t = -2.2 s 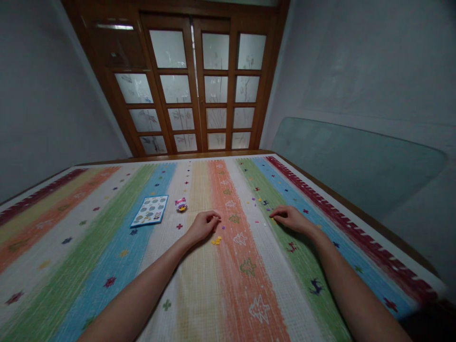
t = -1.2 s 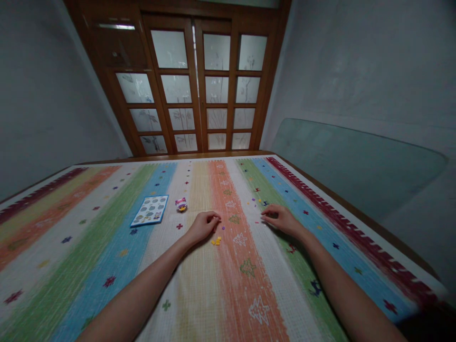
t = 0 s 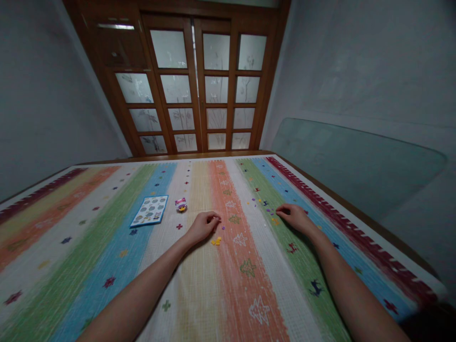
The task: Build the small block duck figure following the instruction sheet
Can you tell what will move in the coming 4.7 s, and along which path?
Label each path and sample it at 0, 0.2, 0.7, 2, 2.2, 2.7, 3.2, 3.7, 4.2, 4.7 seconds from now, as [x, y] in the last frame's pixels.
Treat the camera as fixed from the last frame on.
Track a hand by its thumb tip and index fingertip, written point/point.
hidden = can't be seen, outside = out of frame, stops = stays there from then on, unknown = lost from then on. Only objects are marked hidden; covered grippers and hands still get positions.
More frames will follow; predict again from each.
right hand: [277, 212]/[275, 214] [278, 210]/[276, 212] [259, 207]/[256, 207] [246, 243]/[242, 244] [257, 233]/[254, 233] [272, 225]/[268, 225] [262, 231]/[259, 236] [277, 229]/[272, 229] [283, 226]/[278, 224] [274, 209]/[270, 211]

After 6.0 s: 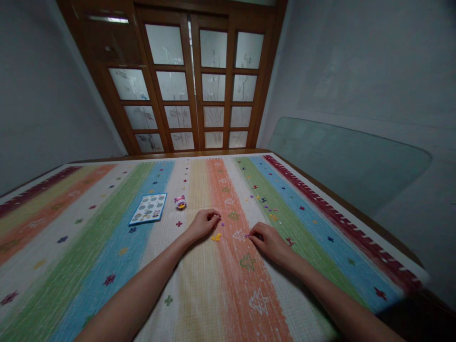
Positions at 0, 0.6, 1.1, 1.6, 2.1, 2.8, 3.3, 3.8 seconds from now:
small purple block: [247, 237] [246, 237] [242, 235] [236, 230] [230, 225] [230, 225] [230, 225] hidden
left hand: [218, 218]/[221, 223] [218, 218]/[222, 222] [218, 218]/[222, 222] [223, 225]/[224, 225] [220, 234]/[218, 235] [212, 242]/[217, 242] [214, 231]/[216, 233] [248, 219]/[250, 222]
right hand: [249, 236]/[249, 240] [249, 237]/[247, 239] [245, 237]/[241, 239] [231, 227]/[227, 229] [239, 223]/[236, 223] [240, 237]/[235, 239] [265, 219]/[260, 221] [269, 217]/[266, 217]

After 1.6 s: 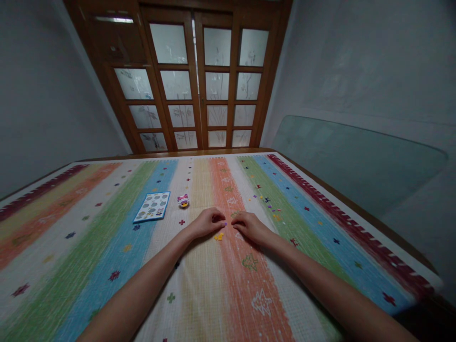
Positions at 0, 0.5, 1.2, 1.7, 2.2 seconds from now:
left hand: [226, 225]/[226, 224] [222, 233]/[221, 234] [214, 241]/[219, 241] [216, 230]/[218, 232] [251, 219]/[252, 222]
right hand: [234, 226]/[230, 229] [242, 222]/[238, 222] [242, 237]/[237, 239] [268, 219]/[263, 221] [273, 217]/[269, 217]

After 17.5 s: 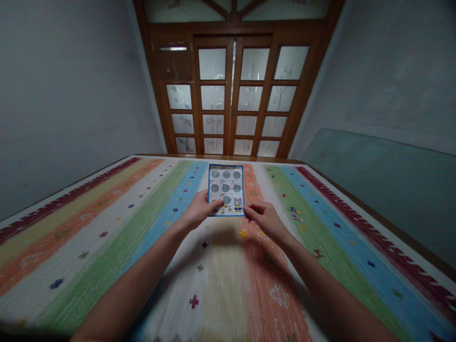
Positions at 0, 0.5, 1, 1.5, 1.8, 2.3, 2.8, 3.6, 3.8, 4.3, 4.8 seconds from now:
blue-bordered instruction sheet: [226, 190] [237, 186] [235, 179] stops
left hand: [228, 202]/[223, 197] [238, 209]/[235, 202] [236, 203]/[233, 202] [234, 203]/[230, 203] [234, 203]/[230, 206] [235, 204]/[229, 208] [235, 204]/[229, 210] [235, 204]/[229, 210] [236, 207]/[230, 210] stops
right hand: [243, 208]/[244, 217] [256, 205]/[258, 217] [251, 222]/[250, 231] stops

